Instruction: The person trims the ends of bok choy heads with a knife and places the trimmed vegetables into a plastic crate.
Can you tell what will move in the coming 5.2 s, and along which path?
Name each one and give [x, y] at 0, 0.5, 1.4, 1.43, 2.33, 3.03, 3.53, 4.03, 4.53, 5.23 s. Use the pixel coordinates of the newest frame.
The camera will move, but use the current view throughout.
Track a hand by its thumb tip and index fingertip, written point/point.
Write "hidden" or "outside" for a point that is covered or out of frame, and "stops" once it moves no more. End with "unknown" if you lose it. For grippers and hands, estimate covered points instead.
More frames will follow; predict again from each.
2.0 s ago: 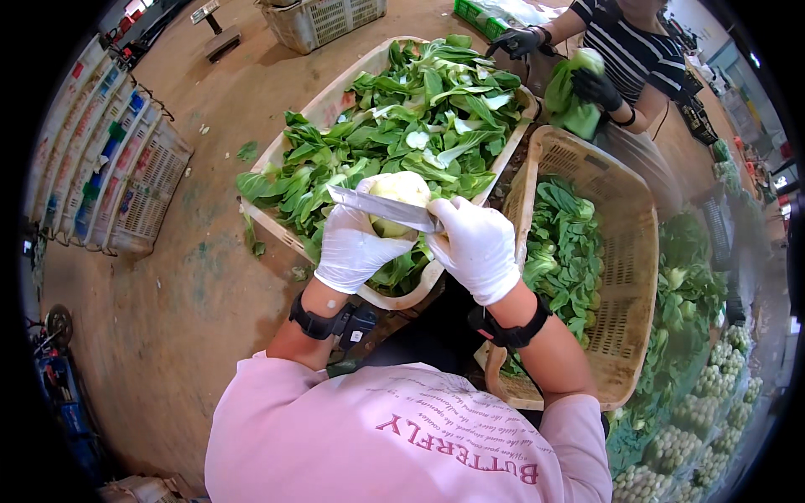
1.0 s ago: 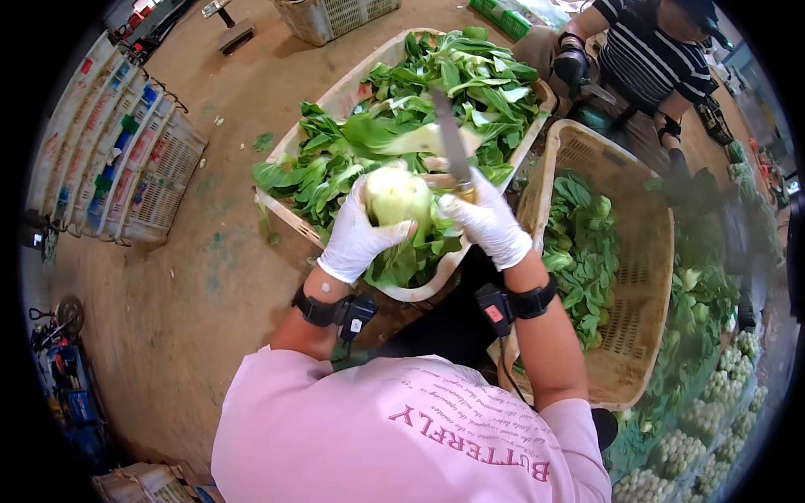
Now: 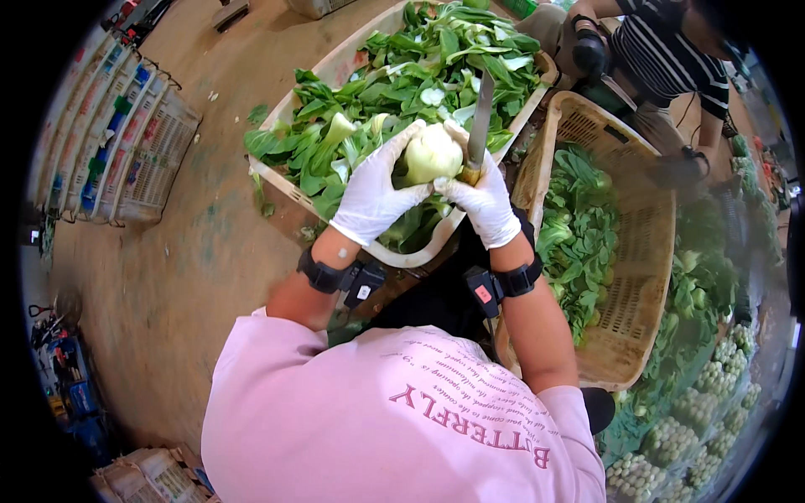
steel knife with wooden handle: [479, 130] [528, 177] hidden hidden [504, 160] [385, 178] [423, 114] [531, 118] [509, 147] [474, 194]
bok choy head: [431, 161] [458, 128] hidden hidden hidden hidden hidden hidden hidden hidden
bok choy head: hidden hidden hidden hidden [405, 180] [390, 186] [413, 174] [475, 192] hidden hidden
bok choy head: hidden hidden hidden hidden [459, 154] hidden hidden hidden [463, 202] [411, 206]
left hand: [433, 190]/[415, 127] [456, 188]/[498, 181] [498, 220]/[532, 212] [497, 220]/[531, 211] [418, 168]/[415, 153] [410, 195]/[396, 162] [422, 175]/[410, 135] [379, 125]/[352, 82] [453, 215]/[465, 156] [423, 186]/[427, 157]
right hand: [435, 184]/[447, 129] [509, 206]/[501, 183] [510, 327]/[519, 313] [513, 324]/[521, 311] [471, 204]/[475, 184] [421, 190]/[422, 170] [422, 160]/[424, 126] [524, 152]/[483, 125] [721, 307]/[718, 290] [480, 201]/[479, 184]

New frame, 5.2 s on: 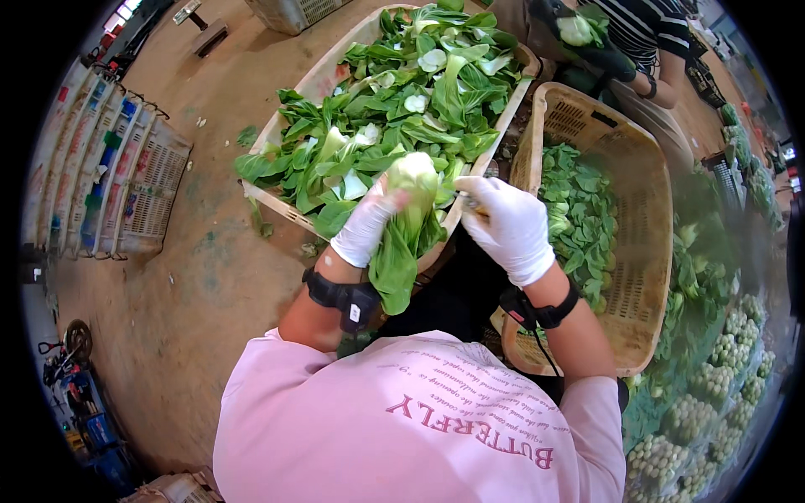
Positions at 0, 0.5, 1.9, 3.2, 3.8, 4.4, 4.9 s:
steel knife with wooden handle: [465, 199] [392, 181] [484, 131] [502, 134] [458, 154] [715, 353] [691, 296]
bok choy head: [405, 216] [393, 198] [407, 200] [383, 179] [407, 174] hidden hidden
left hand: [414, 196]/[416, 166] [415, 197]/[400, 179] [413, 199]/[427, 181] [378, 176]/[395, 167] [408, 184]/[406, 170] [542, 212]/[547, 203] [535, 320]/[529, 308]
right hand: [472, 205]/[468, 189] [441, 172]/[443, 175] [458, 154]/[448, 151] [450, 168]/[453, 159] [442, 189]/[437, 167] [723, 344]/[723, 328] [686, 300]/[680, 286]

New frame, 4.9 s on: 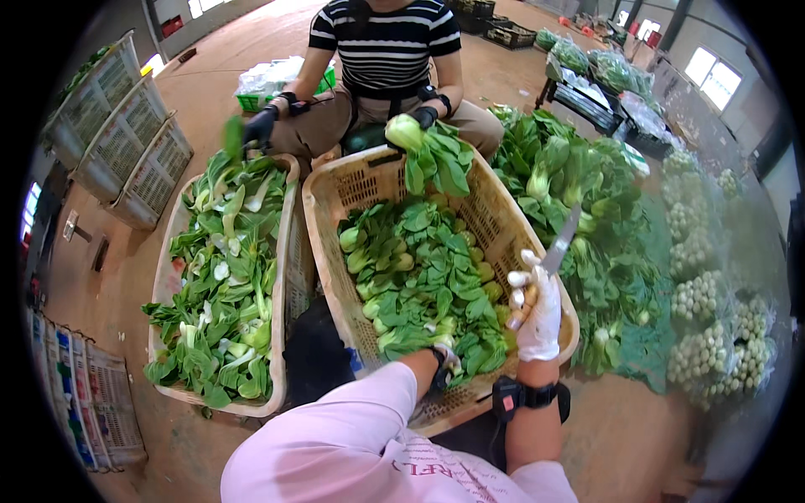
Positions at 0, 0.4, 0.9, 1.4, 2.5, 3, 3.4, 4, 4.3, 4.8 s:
steel knife with wooden handle: [552, 258] [571, 263] [408, 269] [193, 347] [202, 295] [244, 296] [252, 297] [265, 317] [251, 277] [244, 285]
bok choy head: hidden hidden [338, 303] [200, 341] [180, 353] [198, 302] [208, 301] [233, 265] [202, 303] [207, 300]
left hand: [455, 368]/[446, 360] [454, 371]/[447, 362] [327, 310]/[322, 253] [216, 350]/[191, 328] [208, 364]/[163, 332] [236, 351]/[210, 331] [243, 348]/[218, 344] [231, 335]/[205, 322] [211, 337]/[223, 315] [227, 324]/[222, 317]
right hand: [546, 268]/[533, 258] [550, 273]/[545, 254] [407, 311]/[402, 284] [220, 339]/[217, 338] [208, 304]/[213, 312] [240, 307]/[235, 305] [244, 304]/[240, 301] [257, 290]/[251, 286] [237, 310]/[241, 293] [240, 323]/[246, 308]

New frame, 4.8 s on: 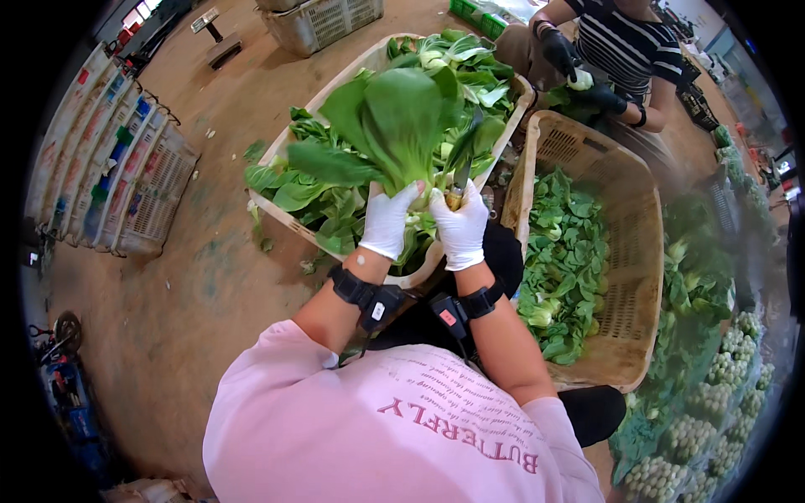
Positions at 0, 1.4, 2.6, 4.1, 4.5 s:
steel knife with wooden handle: [463, 161] [472, 147] [432, 164] [598, 290] [534, 295]
bok choy head: [405, 148] [418, 249] [386, 181] hidden hidden
left hand: [420, 184]/[402, 173] [366, 186]/[420, 206] [386, 212]/[401, 164] [476, 236]/[504, 237] [471, 235]/[500, 234]
right hand: [434, 192]/[446, 182] [464, 213]/[444, 162] [431, 180]/[417, 189] [597, 300]/[597, 302] [532, 316]/[536, 300]

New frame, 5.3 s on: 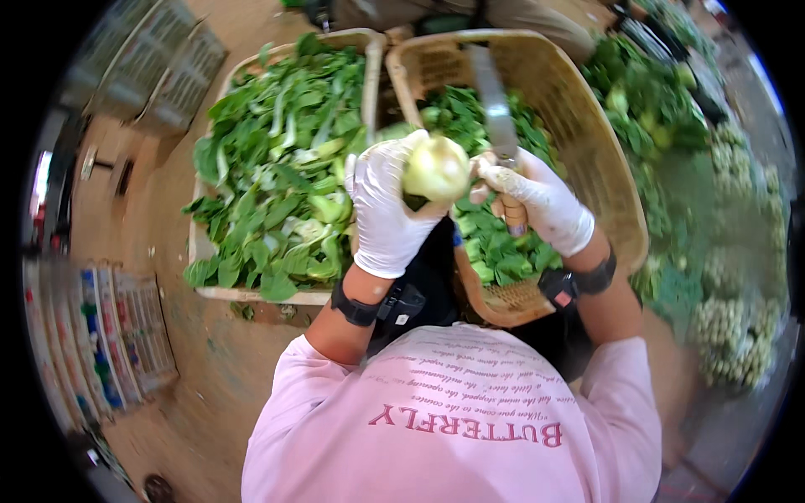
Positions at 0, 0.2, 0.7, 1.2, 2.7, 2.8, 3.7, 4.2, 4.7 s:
steel knife with wooden handle: [502, 136] [397, 164] [285, 217] [284, 148] [329, 137] [322, 148] [340, 179] [441, 163] [674, 137]
bok choy head: [434, 174] [345, 188] [293, 227] [273, 246] [339, 211] [335, 220] [292, 161] [400, 106] hidden
left hand: [446, 198]/[420, 146] [375, 204]/[347, 167] [315, 224]/[291, 202] [249, 247]/[259, 212] [300, 228]/[277, 178] [301, 225]/[285, 178] [301, 194]/[293, 199] [254, 207]/[273, 198] [320, 193]/[359, 171]
right hand: [489, 168]/[478, 173] [415, 183]/[408, 164] [318, 199]/[322, 190] [297, 191]/[297, 177] [333, 157]/[310, 172] [331, 159]/[310, 174] [318, 184]/[319, 180] [442, 142]/[419, 141] [693, 130]/[684, 127]

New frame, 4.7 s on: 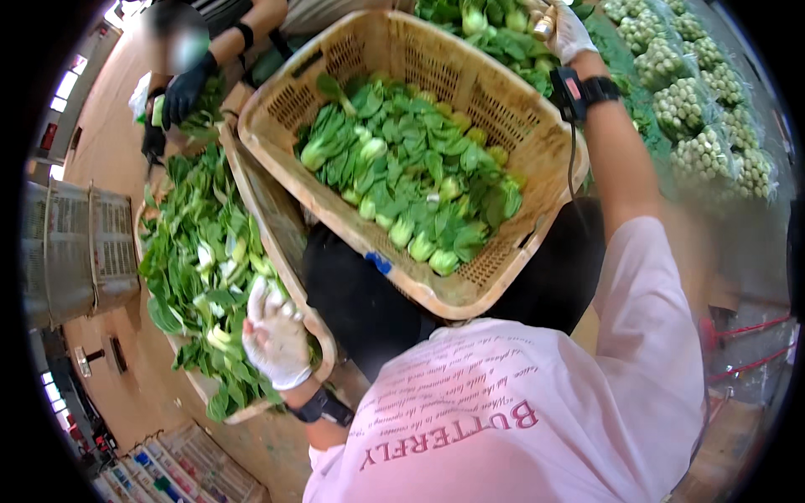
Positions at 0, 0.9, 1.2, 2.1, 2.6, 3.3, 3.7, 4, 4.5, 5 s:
steel knife with wooden handle: [547, 18] [444, 115] [441, 114] [456, 99] [460, 117] [364, 114] [221, 260] [235, 379] [223, 360] [203, 297]
bok choy head: hidden hidden hidden [454, 140] [449, 135] [353, 141] [237, 320] [242, 356] [243, 372] [241, 377]
left hand: [241, 315]/[260, 270] [271, 312]/[285, 269] [274, 308]/[288, 265] [289, 292]/[320, 241] [293, 304]/[312, 258] [375, 273]/[336, 227] [255, 329]/[209, 322] [252, 362]/[220, 360] [246, 376]/[226, 380] [241, 379]/[214, 382]
right hand: outside/[552, 1] [466, 129]/[453, 116] [466, 131]/[454, 114] [471, 124]/[475, 118] [464, 139]/[465, 114] [402, 149]/[374, 103] [254, 299]/[238, 274] [253, 354]/[238, 355] [239, 339]/[233, 337] [231, 331]/[222, 315]

